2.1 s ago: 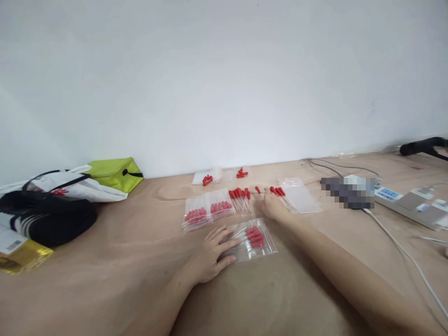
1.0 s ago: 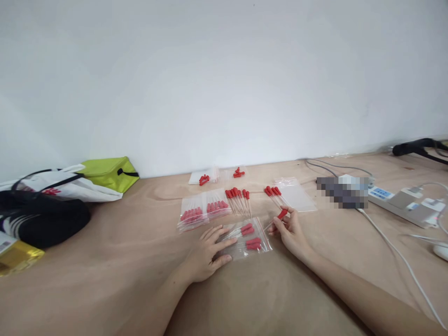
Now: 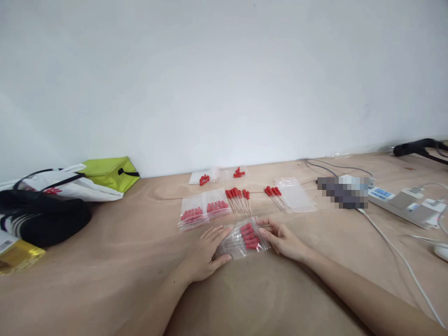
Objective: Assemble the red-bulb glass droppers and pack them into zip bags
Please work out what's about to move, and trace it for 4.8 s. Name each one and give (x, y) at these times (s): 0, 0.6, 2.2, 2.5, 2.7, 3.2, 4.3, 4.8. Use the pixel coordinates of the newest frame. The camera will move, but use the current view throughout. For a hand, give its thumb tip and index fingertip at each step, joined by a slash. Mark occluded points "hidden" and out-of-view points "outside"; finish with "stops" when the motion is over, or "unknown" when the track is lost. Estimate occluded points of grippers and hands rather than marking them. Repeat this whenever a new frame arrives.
clear zip bag: (243, 239) (244, 240) (266, 194) (262, 200) stops
clear zip bag: (296, 195) (296, 195) (296, 195) (296, 195) (294, 194) (297, 179) (235, 240) (236, 240)
red-bulb glass dropper: hidden hidden hidden hidden hidden hidden (282, 196) (274, 218)
right hand: (260, 231)/(254, 228) (259, 229)/(260, 228) (278, 192)/(283, 199) (273, 201)/(280, 201) (291, 197)/(298, 194) (296, 190)/(298, 193) (284, 197)/(286, 191) (269, 218)/(282, 200)

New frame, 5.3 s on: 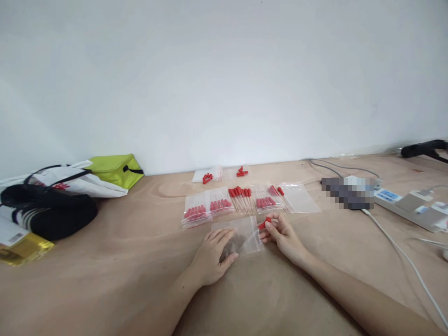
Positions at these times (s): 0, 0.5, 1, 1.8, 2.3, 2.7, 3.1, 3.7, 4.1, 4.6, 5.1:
red-bulb glass dropper: (255, 233) (255, 236) (249, 247) (249, 249) (249, 249) (249, 249) (249, 249) (249, 249) (249, 249) hidden hidden
red-bulb glass dropper: hidden hidden hidden (294, 192) (277, 219) (259, 233) (249, 244) (249, 244) (249, 244) hidden hidden
red-bulb glass dropper: hidden hidden hidden hidden hidden hidden (278, 196) (281, 196) (281, 217) (256, 233) (246, 239)
left hand: (235, 254)/(239, 231) (232, 254)/(237, 234) (232, 256)/(238, 242) (231, 257)/(240, 247) (232, 257)/(240, 246) (232, 257)/(239, 236) (232, 257)/(240, 245) (232, 258)/(240, 245) (232, 257)/(240, 245) (232, 257)/(238, 234) (232, 258)/(241, 245)
right hand: (266, 223)/(269, 220) (264, 231)/(266, 230) (265, 241)/(275, 255) (290, 194)/(296, 184) (276, 214)/(284, 204) (265, 233)/(267, 229) (268, 219)/(270, 229) (279, 195)/(282, 191) (281, 211)/(287, 198) (264, 228)/(264, 227) (281, 202)/(280, 204)

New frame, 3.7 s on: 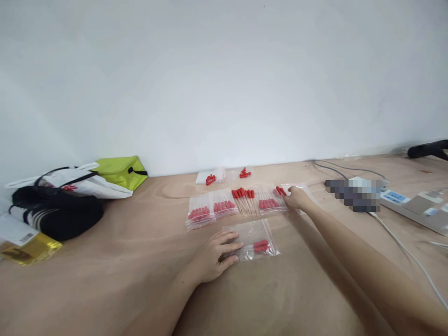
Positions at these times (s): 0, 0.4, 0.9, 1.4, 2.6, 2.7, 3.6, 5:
red-bulb glass dropper: (285, 197) (286, 218) (260, 234) (251, 240) hidden hidden hidden hidden
red-bulb glass dropper: hidden hidden hidden (282, 199) (277, 219) (270, 224) (250, 236) hidden
red-bulb glass dropper: hidden hidden hidden (278, 199) (278, 199) (278, 199) (278, 199) (286, 211)
left hand: (237, 259)/(244, 246) (237, 258)/(244, 246) (237, 258)/(242, 236) (237, 259)/(245, 246) (236, 258)/(242, 237) (237, 259)/(242, 236) (237, 259)/(245, 246) (236, 258)/(243, 241)
right hand: (283, 196)/(286, 192) (285, 213)/(292, 199) (269, 229)/(268, 229) (286, 203)/(285, 205) (281, 213)/(287, 210) (278, 216)/(281, 214) (286, 201)/(284, 201) (286, 206)/(297, 200)

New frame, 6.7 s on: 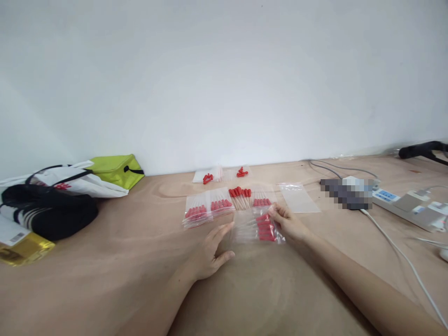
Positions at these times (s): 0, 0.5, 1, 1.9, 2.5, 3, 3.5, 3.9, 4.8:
clear zip bag: (258, 227) (276, 197) stops
clear zip bag: (299, 198) (299, 198) (283, 210) (239, 241) (241, 247) (240, 251) (244, 241) stops
red-bulb glass dropper: hidden hidden hidden (250, 200) (250, 198) (259, 192) (277, 221) (275, 223) (256, 238)
left hand: (231, 253)/(233, 225) (230, 253)/(234, 225) (231, 254)/(236, 230) (237, 271)/(230, 222) (239, 262)/(243, 248) (232, 260)/(241, 244) (233, 254)/(241, 238) stops
right hand: (270, 210)/(272, 216) (285, 194)/(292, 198) unknown

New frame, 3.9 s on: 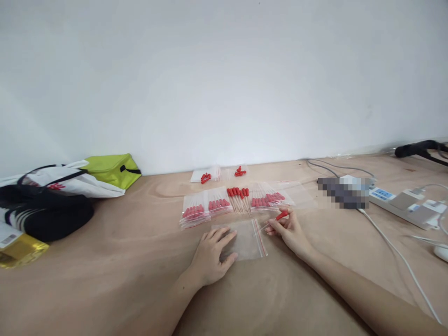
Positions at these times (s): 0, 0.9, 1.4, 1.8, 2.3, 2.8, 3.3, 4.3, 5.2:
red-bulb glass dropper: (273, 223) (254, 238) (250, 244) stops
red-bulb glass dropper: hidden hidden hidden (246, 200) (245, 197) (286, 212) (272, 219) (254, 235) (249, 243)
left hand: (233, 255)/(238, 234) (232, 253)/(238, 237) (228, 255)/(236, 246) (229, 257)/(229, 258) (230, 260)/(231, 253) (230, 258)/(235, 249) (230, 258)/(235, 238) (230, 258)/(236, 240) (230, 260)/(237, 247)
right hand: (271, 219)/(278, 213) (260, 242)/(264, 238) (265, 238)/(260, 243) (252, 199)/(251, 198) (243, 194)/(245, 193) (291, 198)/(293, 196) (277, 211)/(280, 209) (260, 228)/(269, 235) (247, 196)/(248, 195)

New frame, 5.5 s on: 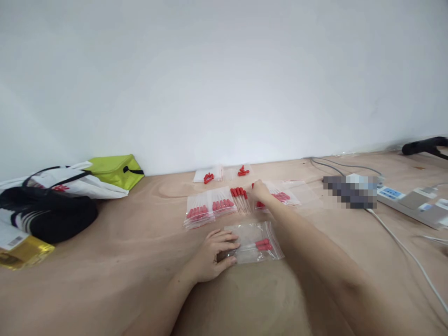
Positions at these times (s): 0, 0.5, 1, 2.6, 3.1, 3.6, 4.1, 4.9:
red-bulb glass dropper: (254, 193) (286, 214) (261, 234) hidden hidden hidden hidden hidden
red-bulb glass dropper: hidden (247, 202) (247, 202) (249, 198) (286, 212) (273, 227) (258, 237) hidden
left hand: (235, 262)/(242, 247) (235, 260)/(242, 244) (235, 259)/(241, 235) (234, 261)/(244, 248) (235, 259)/(243, 243) (236, 259)/(243, 236) stops
right hand: (251, 192)/(252, 186) (286, 211)/(293, 204) (267, 233)/(267, 232) (248, 197)/(247, 190) (285, 208)/(295, 199) (275, 220)/(278, 219) (265, 233)/(261, 229) (269, 228)/(265, 226)

